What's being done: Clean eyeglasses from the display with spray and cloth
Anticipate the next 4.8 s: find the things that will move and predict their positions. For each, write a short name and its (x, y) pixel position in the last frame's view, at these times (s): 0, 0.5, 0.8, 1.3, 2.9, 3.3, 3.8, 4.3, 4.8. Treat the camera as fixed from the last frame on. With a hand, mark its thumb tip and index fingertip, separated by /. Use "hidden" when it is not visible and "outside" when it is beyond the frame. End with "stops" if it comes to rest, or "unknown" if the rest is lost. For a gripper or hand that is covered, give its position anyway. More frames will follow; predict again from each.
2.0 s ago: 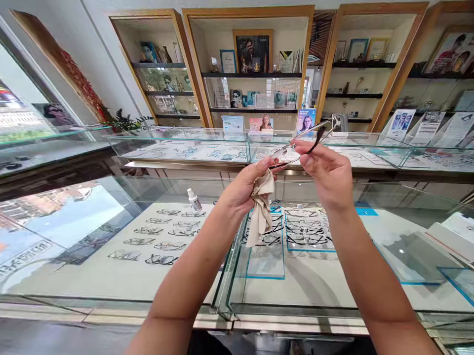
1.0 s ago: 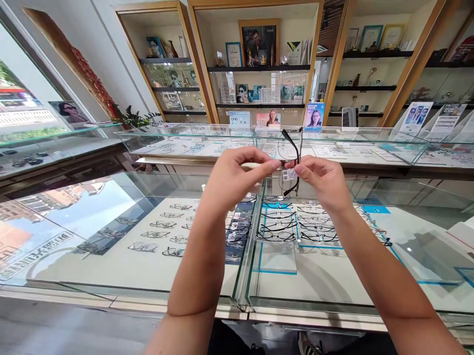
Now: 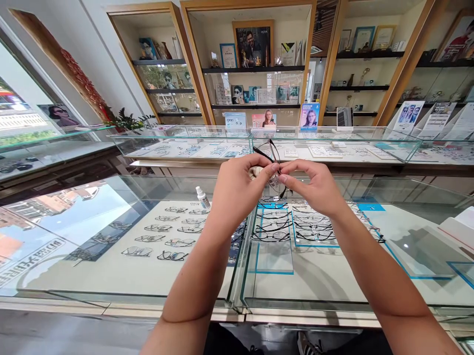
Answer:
thin metal eyeglasses with black temple tips: (274, 169) (280, 165) (282, 162) (238, 199) hidden hidden hidden hidden hidden
dark half-rim eyeglasses: hidden hidden hidden hidden (240, 193) (280, 178) (285, 163) (286, 161) (283, 172)
beige cleaning cloth: (256, 173) (251, 171) (241, 171) (141, 177) (158, 187) (221, 172) (260, 185) (262, 178) hidden
left hand: (280, 164)/(275, 173) (278, 164)/(271, 172) (268, 162)/(260, 171) (166, 143)/(168, 151) (172, 150)/(174, 156) (244, 156)/(236, 166) (287, 166)/(280, 169) (288, 165)/(281, 166) (254, 150)/(258, 150)
right hand: (278, 177)/(279, 178) (281, 172)/(285, 173) (285, 165)/(286, 166) (248, 203)/(246, 203) (251, 189)/(249, 193) (291, 179)/(284, 180) (298, 168)/(281, 168) (290, 162)/(291, 165) (288, 173)/(289, 180)

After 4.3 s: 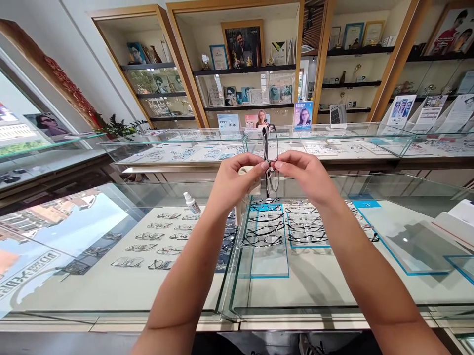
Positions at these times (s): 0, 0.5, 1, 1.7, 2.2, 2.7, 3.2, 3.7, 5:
dark half-rim eyeglasses: (270, 164) (268, 175) (280, 146) (293, 141) (301, 147) (299, 147) (294, 148) (292, 149) (289, 180)
beige cleaning cloth: (244, 182) hidden hidden (263, 180) (260, 217) (260, 231) stops
small white spray bottle: (192, 204) (192, 204) (192, 204) (192, 204) (192, 204) (192, 204) (189, 187) (186, 166) (222, 175)
left hand: (271, 167)/(265, 169) (237, 153)/(242, 153) (258, 163)/(264, 155) (275, 176)/(274, 171) (277, 189)/(276, 181) (251, 191)/(248, 187) unknown
right hand: (272, 164)/(275, 167) (272, 175)/(273, 183) (287, 154)/(288, 160) (301, 141)/(296, 147) (305, 140)/(301, 144) (303, 141)/(299, 147) (298, 144)/(299, 150) (295, 145)/(297, 151) (291, 178)/(291, 183)

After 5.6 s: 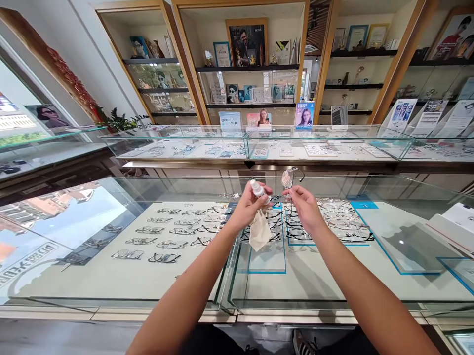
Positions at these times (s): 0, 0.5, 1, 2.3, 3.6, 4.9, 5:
dark half-rim eyeglasses: (288, 191) (273, 204) (275, 201) (289, 190) (287, 189) (286, 193) (285, 194)
beige cleaning cloth: (259, 230) (259, 230) (259, 230) (259, 230) (259, 205) (276, 239) (275, 237)
small white spray bottle: (259, 191) (255, 204) (255, 203) hidden (196, 202) stops
left hand: (270, 197)/(264, 188) (255, 187)/(261, 202) (264, 192)/(262, 202) unknown
right hand: (288, 189)/(287, 194) (273, 202)/(274, 207) (278, 200)/(277, 204) (290, 188)/(290, 191) (288, 188)/(281, 193) (286, 193)/(286, 197) (286, 191)/(286, 196)

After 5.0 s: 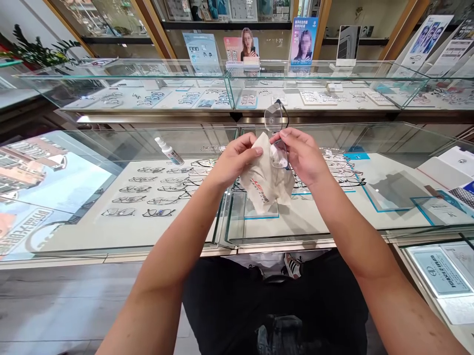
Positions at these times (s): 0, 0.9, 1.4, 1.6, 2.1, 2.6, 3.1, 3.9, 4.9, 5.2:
dark half-rim eyeglasses: (278, 134) (276, 133) (279, 132) (274, 135) (278, 133) (272, 138) (270, 141) (262, 151) stops
beige cleaning cloth: (265, 176) (264, 159) (272, 159) (270, 166) (274, 160) (266, 162) (264, 162) (245, 153) (257, 152) (255, 153)
left hand: (268, 146)/(253, 152) (266, 140)/(260, 150) (284, 160)/(281, 162) (285, 165)/(277, 158) (285, 166)/(284, 158) (273, 150)/(274, 160) (275, 149)/(271, 157) (255, 137)/(260, 146) (266, 152)/(263, 141) (269, 156)/(261, 140)
right hand: (279, 129)/(279, 138) (276, 132)/(276, 140) (280, 130)/(279, 140) (277, 133)/(276, 142) (280, 131)/(279, 143) (274, 137)/(276, 146) (269, 138)/(271, 146) (266, 150)/(271, 159) stops

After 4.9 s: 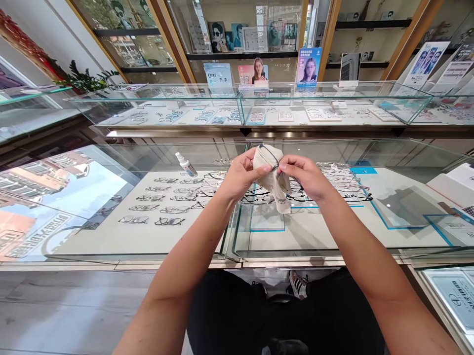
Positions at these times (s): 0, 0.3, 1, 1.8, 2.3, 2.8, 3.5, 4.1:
dark half-rim eyeglasses: (274, 168) (273, 169) (274, 167) (295, 149) (302, 94) (309, 108) (290, 78) (275, 59)
beige cleaning cloth: (271, 175) (269, 176) (270, 173) (246, 172) (197, 75) (248, 109) (224, 95) (211, 86)
left hand: (274, 168)/(271, 157) (277, 172)/(270, 157) (273, 165)/(269, 156) (258, 147)/(248, 155) (248, 52)/(236, 36) (296, 130)/(281, 72) (274, 97)/(244, 51) (262, 88)/(229, 34)
right hand: (276, 166)/(280, 173) (274, 167)/(277, 175) (277, 164)/(279, 173) (300, 147)/(299, 156) (318, 79)/(315, 105) (309, 97)/(317, 121) (423, 0)/(366, 75) (305, 89)/(326, 51)

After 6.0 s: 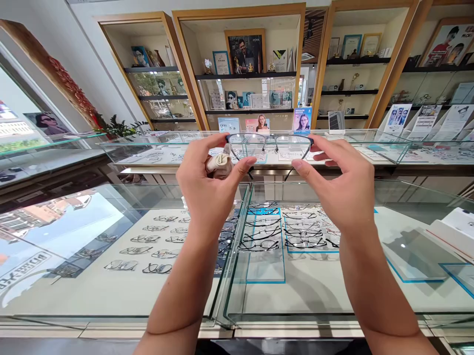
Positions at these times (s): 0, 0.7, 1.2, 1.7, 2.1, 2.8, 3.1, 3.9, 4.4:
beige cleaning cloth: (218, 165) (223, 166) (225, 164) stops
left hand: (255, 161)/(236, 136) (262, 160)/(237, 142) (263, 161)/(238, 143) (261, 159)/(241, 145) (263, 158)/(244, 143) (264, 159)/(244, 143) (265, 160)/(244, 144) (258, 157)/(243, 140) (261, 160)/(242, 143)
right hand: (295, 160)/(302, 138) (298, 159)/(303, 135) (298, 158)/(302, 140) (299, 158)/(306, 137) (299, 156)/(302, 139) (299, 159)/(299, 144) (297, 160)/(296, 147) (297, 157)/(301, 132) (296, 156)/(301, 136)

